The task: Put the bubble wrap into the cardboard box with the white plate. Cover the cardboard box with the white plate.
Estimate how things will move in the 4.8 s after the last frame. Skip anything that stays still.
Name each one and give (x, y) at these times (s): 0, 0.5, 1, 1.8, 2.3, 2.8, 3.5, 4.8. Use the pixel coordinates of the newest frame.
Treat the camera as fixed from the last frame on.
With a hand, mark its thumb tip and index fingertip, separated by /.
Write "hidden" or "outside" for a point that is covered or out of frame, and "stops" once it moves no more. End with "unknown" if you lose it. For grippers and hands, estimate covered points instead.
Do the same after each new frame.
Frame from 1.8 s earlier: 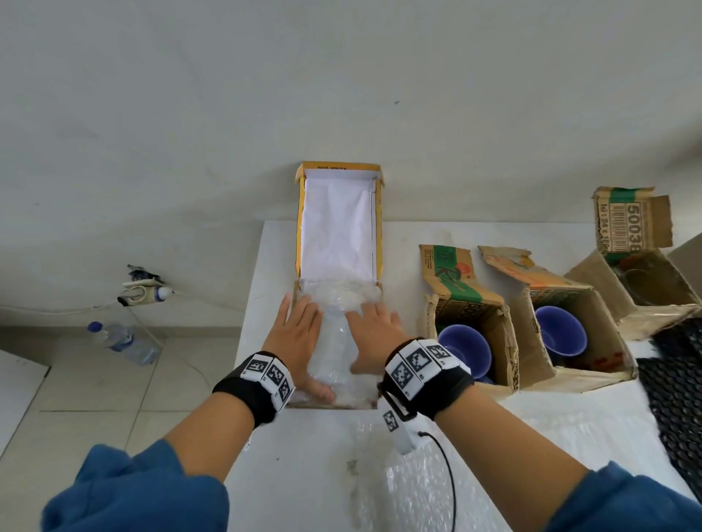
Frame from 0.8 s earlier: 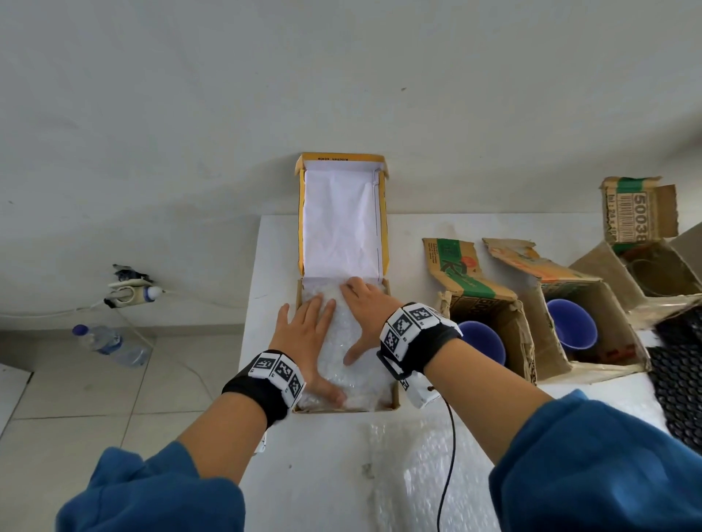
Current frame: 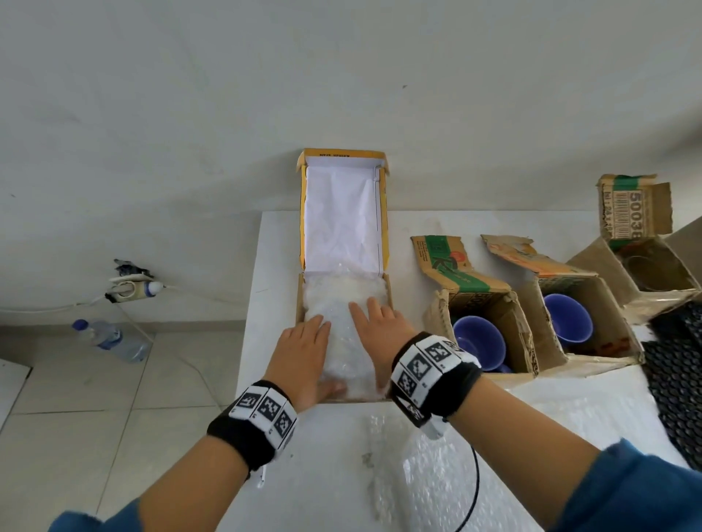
flat brown cardboard box with hinged lid: (344, 318) (344, 318) (345, 311) (347, 312) (347, 340) (346, 346) (345, 349) (349, 354)
left hand: (351, 379)/(329, 313) (348, 387)/(316, 336) (347, 389)/(318, 338) (292, 260)/(292, 268) (313, 325)/(312, 315) (313, 346)/(306, 319) (303, 374)/(300, 356) (335, 389)/(309, 355)
right hand: (379, 368)/(358, 297) (348, 314)/(343, 281) (377, 232)/(375, 218) (422, 201)/(383, 245) (378, 335)/(380, 325) (377, 357)/(389, 323) (388, 381)/(392, 357) (390, 409)/(400, 407)

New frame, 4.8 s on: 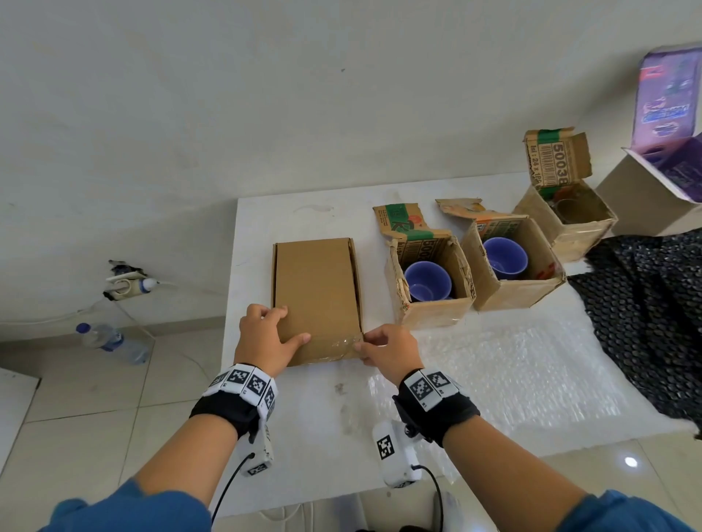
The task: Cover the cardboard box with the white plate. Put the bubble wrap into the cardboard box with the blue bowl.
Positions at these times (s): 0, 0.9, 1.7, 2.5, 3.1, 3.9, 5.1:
clear bubble wrap sheet: (505, 384) (505, 384) (505, 384) (505, 384) (505, 384) (516, 374) (561, 265)
left hand: (307, 332)/(284, 309) (301, 337)/(281, 309) (282, 355)/(279, 350) (285, 357)/(280, 299) (281, 350)/(282, 308) (490, 378)/(466, 351) (558, 249)/(513, 234)
right hand: (355, 344)/(363, 341) (359, 339)/(347, 300) (358, 335)/(350, 302) (359, 336)/(349, 303) (364, 342)/(353, 312) (539, 368)/(536, 343) (566, 215)/(560, 189)

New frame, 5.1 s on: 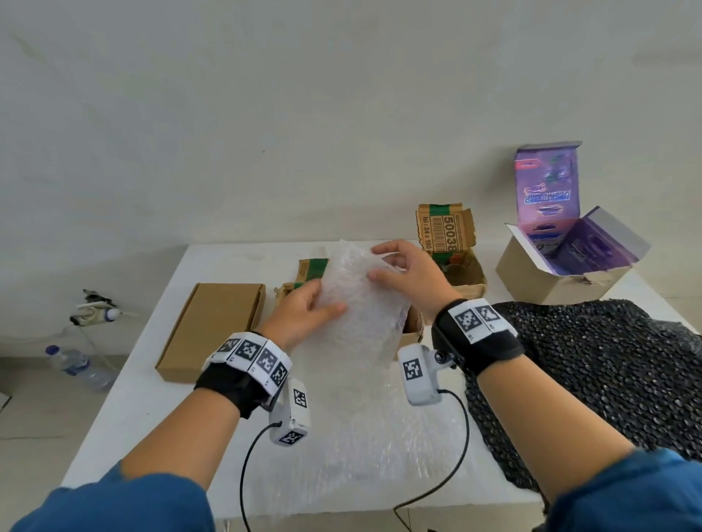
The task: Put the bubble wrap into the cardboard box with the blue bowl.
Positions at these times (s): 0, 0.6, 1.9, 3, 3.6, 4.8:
clear bubble wrap sheet: (353, 313) (292, 262) (295, 299) (304, 305) (304, 305) hidden
clear bubble wrap sheet: (356, 450) (356, 450) (356, 450) (356, 450) (379, 433) (330, 305)
left hand: (351, 299)/(342, 286) (285, 256)/(274, 249) (287, 313)/(282, 281) (331, 359)/(331, 352) (359, 408)/(352, 393) (319, 278)/(288, 249)
right hand: (366, 272)/(372, 252) (303, 272)/(308, 251) (314, 315)/(308, 310) (395, 396)/(397, 384) (400, 419)/(404, 400) (343, 276)/(343, 273)

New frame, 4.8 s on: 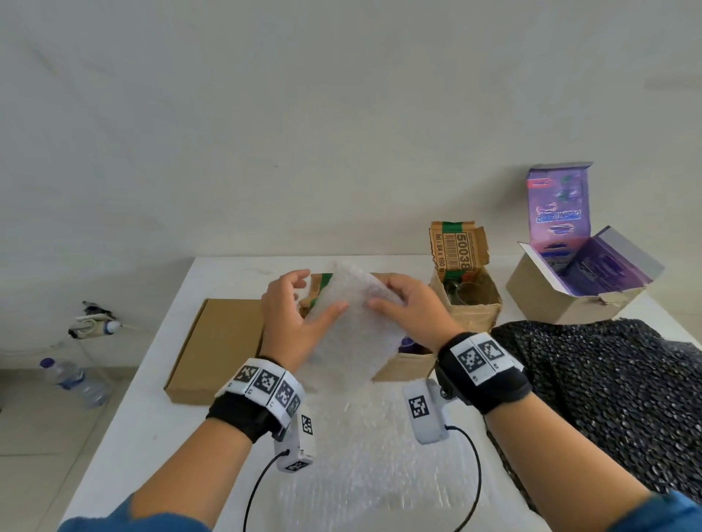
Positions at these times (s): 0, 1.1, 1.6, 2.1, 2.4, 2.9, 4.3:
clear bubble wrap sheet: (349, 327) (315, 301) (309, 315) (304, 316) (303, 314) (316, 314) (316, 314)
clear bubble wrap sheet: (373, 466) (373, 466) (373, 466) (373, 466) (373, 466) (373, 466) (368, 343)
left hand: (343, 301)/(309, 270) (302, 329)/(289, 302) (298, 335)/(292, 298) (299, 335)/(301, 305) (297, 335)/(300, 308) (307, 332)/(309, 312) (359, 334)/(347, 322)
right hand: (367, 299)/(366, 296) (324, 293)/(321, 281) (323, 309)/(319, 303) (314, 346)/(318, 331) (315, 352)/(301, 326) (356, 331)/(351, 324) (383, 366)/(403, 331)

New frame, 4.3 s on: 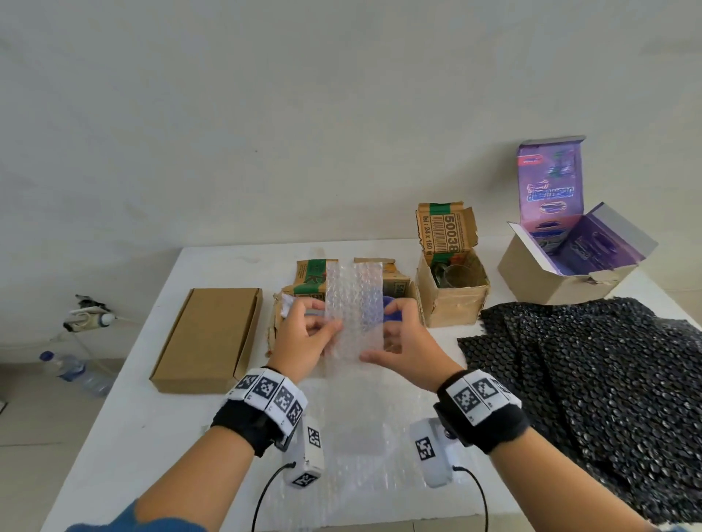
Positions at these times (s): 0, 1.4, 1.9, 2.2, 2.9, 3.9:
clear bubble wrap sheet: (354, 329) (309, 325) (327, 345) (326, 346) (324, 347) (316, 341)
left hand: (338, 320)/(326, 308) (306, 314)/(303, 310) (332, 350)/(327, 349) (326, 352)/(331, 332) (321, 357)/(335, 342) (353, 382)/(354, 369)
right hand: (361, 351)/(382, 316) (324, 313)/(335, 307) (338, 319)/(341, 303) (341, 317)/(343, 307) (342, 314)/(344, 308) (394, 363)/(394, 358)

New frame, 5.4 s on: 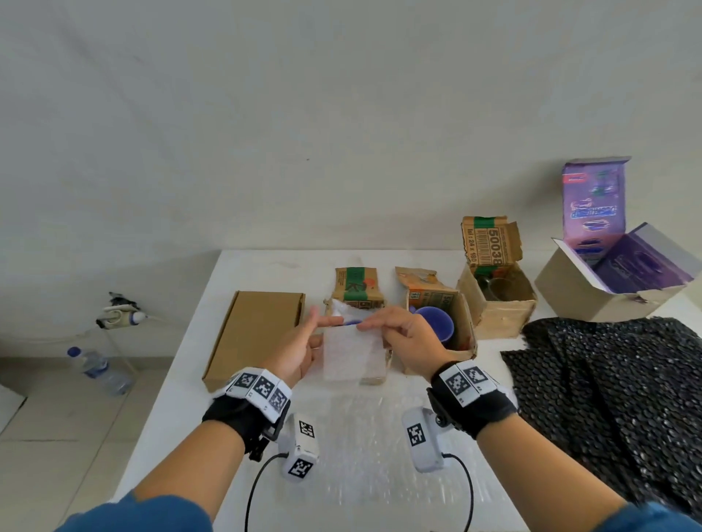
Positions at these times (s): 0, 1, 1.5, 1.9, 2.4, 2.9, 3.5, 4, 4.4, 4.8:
clear bubble wrap sheet: (352, 353) (334, 349) stops
clear bubble wrap sheet: (367, 450) (367, 450) (367, 450) (367, 450) (367, 450) (367, 450) (444, 444) (439, 365) (409, 329) (365, 322)
left hand: (318, 306)/(343, 321) (324, 329)/(340, 324) (331, 344)/(339, 328) (331, 337)/(340, 327) (335, 346)/(340, 329) (395, 426)/(393, 403) (432, 407)/(425, 407) (455, 327)/(451, 320) (416, 335)/(399, 306) (359, 291)/(341, 260)
right hand: (385, 330)/(360, 327) (338, 349)/(342, 362) (336, 344)/(333, 345) (337, 362)/(335, 350) (349, 354)/(345, 345) (473, 440)/(487, 410) (483, 415)/(491, 402) (468, 370)/(461, 343) (439, 292)/(444, 259) (379, 328)/(386, 268)

